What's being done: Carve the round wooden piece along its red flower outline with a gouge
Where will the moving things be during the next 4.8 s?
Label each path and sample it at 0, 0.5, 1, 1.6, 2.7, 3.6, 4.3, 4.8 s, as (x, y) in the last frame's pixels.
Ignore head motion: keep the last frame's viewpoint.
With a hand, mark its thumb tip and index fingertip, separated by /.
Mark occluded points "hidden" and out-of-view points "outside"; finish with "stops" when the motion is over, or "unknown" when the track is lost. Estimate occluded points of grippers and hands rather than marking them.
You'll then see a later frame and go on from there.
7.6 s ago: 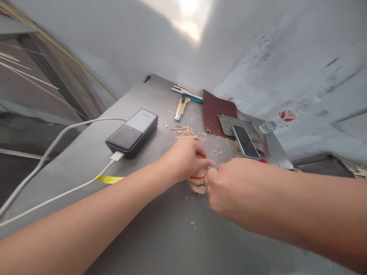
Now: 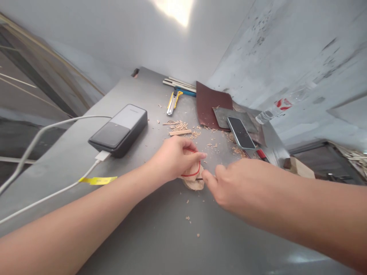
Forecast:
round wooden piece with red flower outline: (190, 167) (195, 166) (193, 166) (192, 166) (191, 165) (190, 148) (197, 150) (197, 154)
wood-handled carving gouge: hidden (212, 182) (211, 182) (209, 183) (208, 183) (217, 179) (215, 157) (221, 162)
left hand: (207, 155)/(197, 158) (215, 153)/(204, 156) (209, 147)/(191, 160) (206, 146)/(190, 162) (205, 145)/(190, 161) (199, 119)/(179, 143) (196, 121)/(196, 140) (204, 162)/(204, 155)

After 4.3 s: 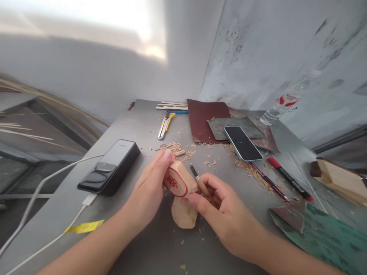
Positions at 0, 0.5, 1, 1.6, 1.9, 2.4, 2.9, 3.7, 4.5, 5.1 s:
round wooden piece with red flower outline: (178, 180) (179, 184) (181, 187) (181, 200) (183, 194) (178, 198) (179, 200) (176, 201) (171, 209) (171, 209)
wood-handled carving gouge: (201, 184) (210, 189) (217, 196) (219, 203) (220, 205) (217, 205) (209, 213) (209, 212) (206, 215) (206, 214)
left hand: (172, 148)/(178, 166) (187, 193)/(188, 183) (187, 200)/(191, 187) (184, 210)/(198, 197) (185, 204)/(200, 195) (182, 227)/(197, 191) (192, 190)/(196, 184) (193, 183)/(193, 189) (184, 175)/(169, 188) (183, 175)/(168, 189)
right hand: (189, 194)/(197, 201) (209, 191)/(211, 209) (223, 202)/(199, 185) (226, 212)/(200, 192) (227, 210)/(201, 194) (222, 210)/(202, 199) (219, 218)/(200, 215) (218, 219)/(204, 218) (215, 219)/(208, 227) (213, 217)/(209, 225)

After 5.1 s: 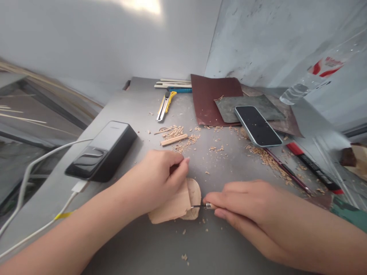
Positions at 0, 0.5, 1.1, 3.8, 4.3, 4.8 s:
round wooden piece with red flower outline: (171, 199) (171, 199) (171, 199) (181, 197) (177, 198) (172, 199)
wood-handled carving gouge: (212, 206) (210, 207) hidden (190, 216) (190, 215) (197, 213)
left hand: (186, 162)/(167, 177) (185, 163)/(169, 176) (185, 162)/(169, 176) (177, 165)/(181, 176) unknown
right hand: (220, 210)/(215, 218) (229, 216)/(214, 221) unknown

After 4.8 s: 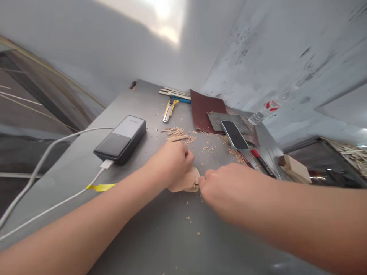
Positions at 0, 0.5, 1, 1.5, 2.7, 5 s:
round wooden piece with red flower outline: (182, 177) (189, 165) (197, 158) (195, 154) (192, 162) (192, 168)
wood-handled carving gouge: (198, 186) (217, 180) (208, 159) (211, 160) (208, 179) hidden
left hand: (190, 154)/(181, 162) (191, 131)/(189, 150) (190, 135)/(190, 147) (192, 150)/(199, 141) (198, 150)/(196, 154) (200, 154)/(199, 157)
right hand: (230, 202)/(221, 209) (213, 183)/(207, 187) (203, 171)/(195, 152) (202, 170)/(199, 153) (218, 181)/(212, 186) unknown

